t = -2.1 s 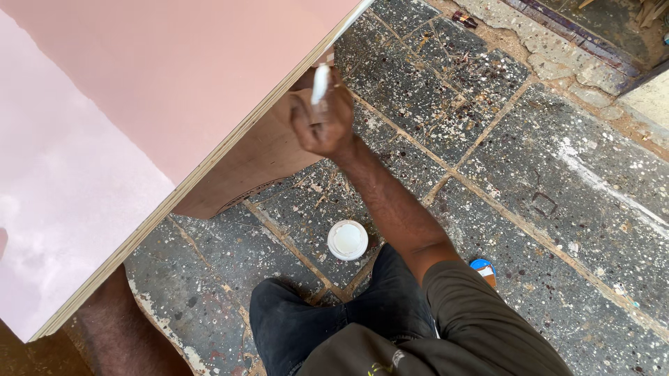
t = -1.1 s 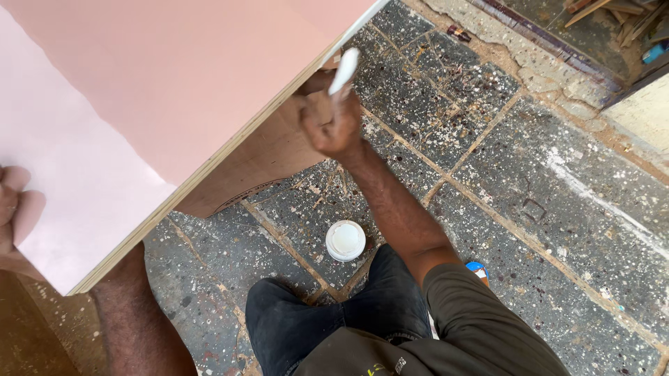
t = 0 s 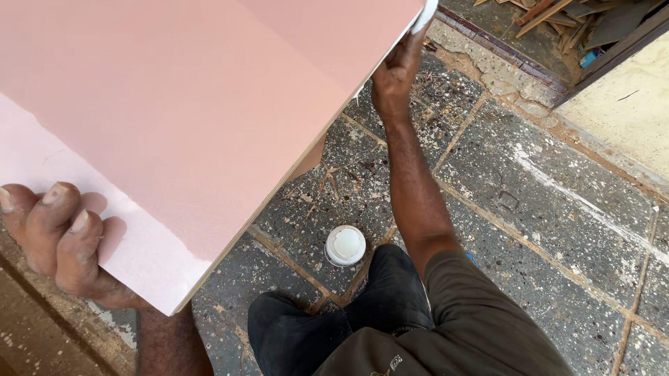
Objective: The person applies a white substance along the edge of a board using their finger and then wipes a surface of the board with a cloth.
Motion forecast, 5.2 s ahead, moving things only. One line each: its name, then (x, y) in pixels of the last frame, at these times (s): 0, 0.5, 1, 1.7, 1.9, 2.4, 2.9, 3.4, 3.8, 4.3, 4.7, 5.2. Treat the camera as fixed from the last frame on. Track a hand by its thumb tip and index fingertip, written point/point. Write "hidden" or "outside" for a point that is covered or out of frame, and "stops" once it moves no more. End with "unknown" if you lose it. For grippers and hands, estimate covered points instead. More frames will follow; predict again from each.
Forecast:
pink laminated plywood board: (188, 110) (187, 120) (184, 128) (167, 163) (159, 163) (165, 168) (162, 165) (148, 177) (157, 182) (164, 179) (165, 183) (159, 178)
left hand: (194, 247)/(99, 221) (197, 236)/(99, 218) (193, 223)/(95, 210) (199, 225)/(87, 225) (189, 221)/(80, 222) (194, 216)/(88, 216) (187, 214)/(71, 222) (185, 216)/(74, 226) (198, 222)/(88, 221) (202, 222)/(92, 207) (205, 223)/(94, 210) (198, 220)/(83, 214)
right hand: (370, 52)/(429, 9) (310, 146)/(337, 126) (310, 134)/(339, 107) (407, 61)/(366, 44) (394, 71)/(407, 38) (288, 133)/(310, 109) (307, 152)/(307, 143) (328, 147)/(324, 112) (373, 119)/(307, 123) unknown

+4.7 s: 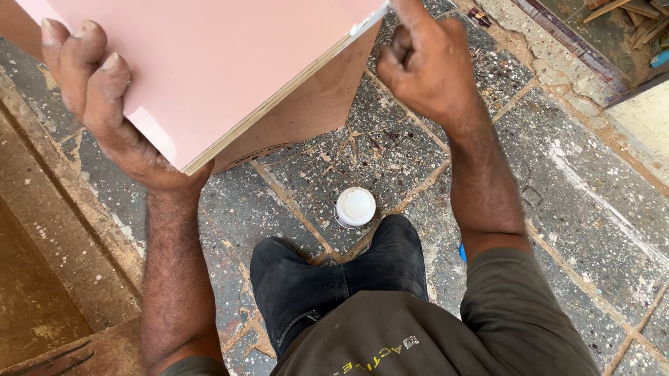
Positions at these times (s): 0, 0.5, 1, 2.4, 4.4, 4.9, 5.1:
pink laminated plywood board: (199, 61) (193, 53) (192, 57) (184, 26) hidden hidden (138, 168)
left hand: (231, 117)/(126, 68) (224, 112)/(115, 67) (215, 110)/(113, 70) (162, 142)/(106, 135) unknown
right hand: (387, 47)/outside (362, 49)/outside (311, 75)/(341, 49) outside (374, 210)/(353, 199) (353, 201)/(367, 198) (368, 206)/(363, 201)

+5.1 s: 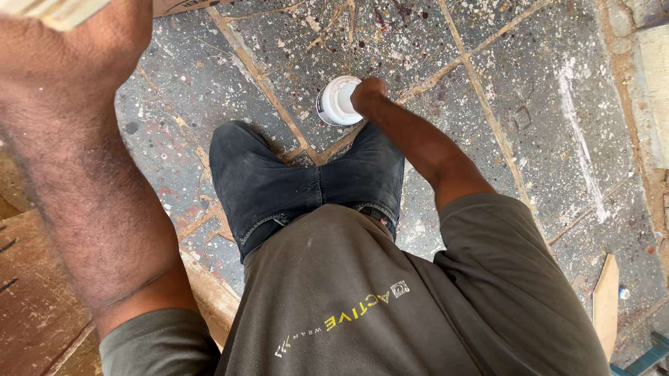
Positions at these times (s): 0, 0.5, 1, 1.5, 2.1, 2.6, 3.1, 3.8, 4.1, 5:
pink laminated plywood board: (52, 10) outside outside outside outside outside outside outside outside outside
left hand: (162, 45)/(103, 11) (184, 28)/(129, 13) outside outside unknown
right hand: (368, 112)/(363, 105) (375, 119)/(374, 118) (414, 39)/outside outside outside outside outside outside outside (308, 12)/outside

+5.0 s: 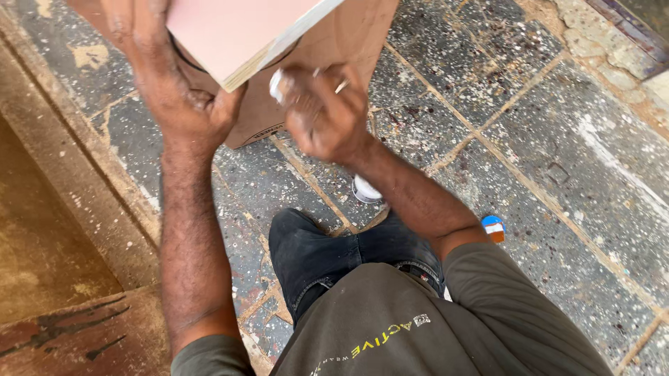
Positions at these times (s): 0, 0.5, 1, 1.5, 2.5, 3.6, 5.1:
pink laminated plywood board: (240, 31) (247, 4) outside outside (243, 2) (261, 22) hidden
left hand: (243, 63)/outside (245, 57)/outside (255, 70)/outside (250, 55)/outside (239, 43)/outside (219, 43)/outside (292, 231)/(290, 229)

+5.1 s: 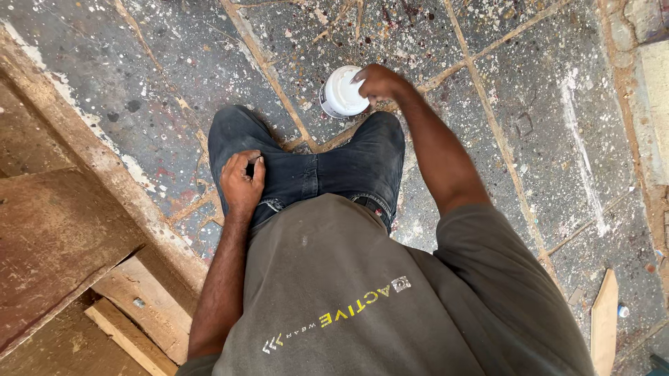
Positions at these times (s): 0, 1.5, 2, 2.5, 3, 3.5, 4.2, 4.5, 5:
right hand: (366, 96)/(356, 84) outside outside outside outside outside outside outside outside

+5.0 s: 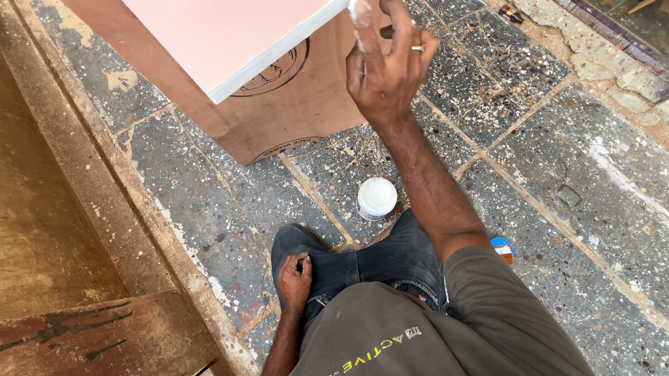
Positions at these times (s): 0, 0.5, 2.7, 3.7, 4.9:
pink laminated plywood board: (228, 35) (228, 35) (228, 35) (228, 35) outside
left hand: (306, 258)/(305, 254) (307, 259)/(306, 256) (305, 246)/(298, 251) (301, 227)/(296, 227) outside
right hand: (365, 32)/(367, 11) (415, 1)/outside unknown

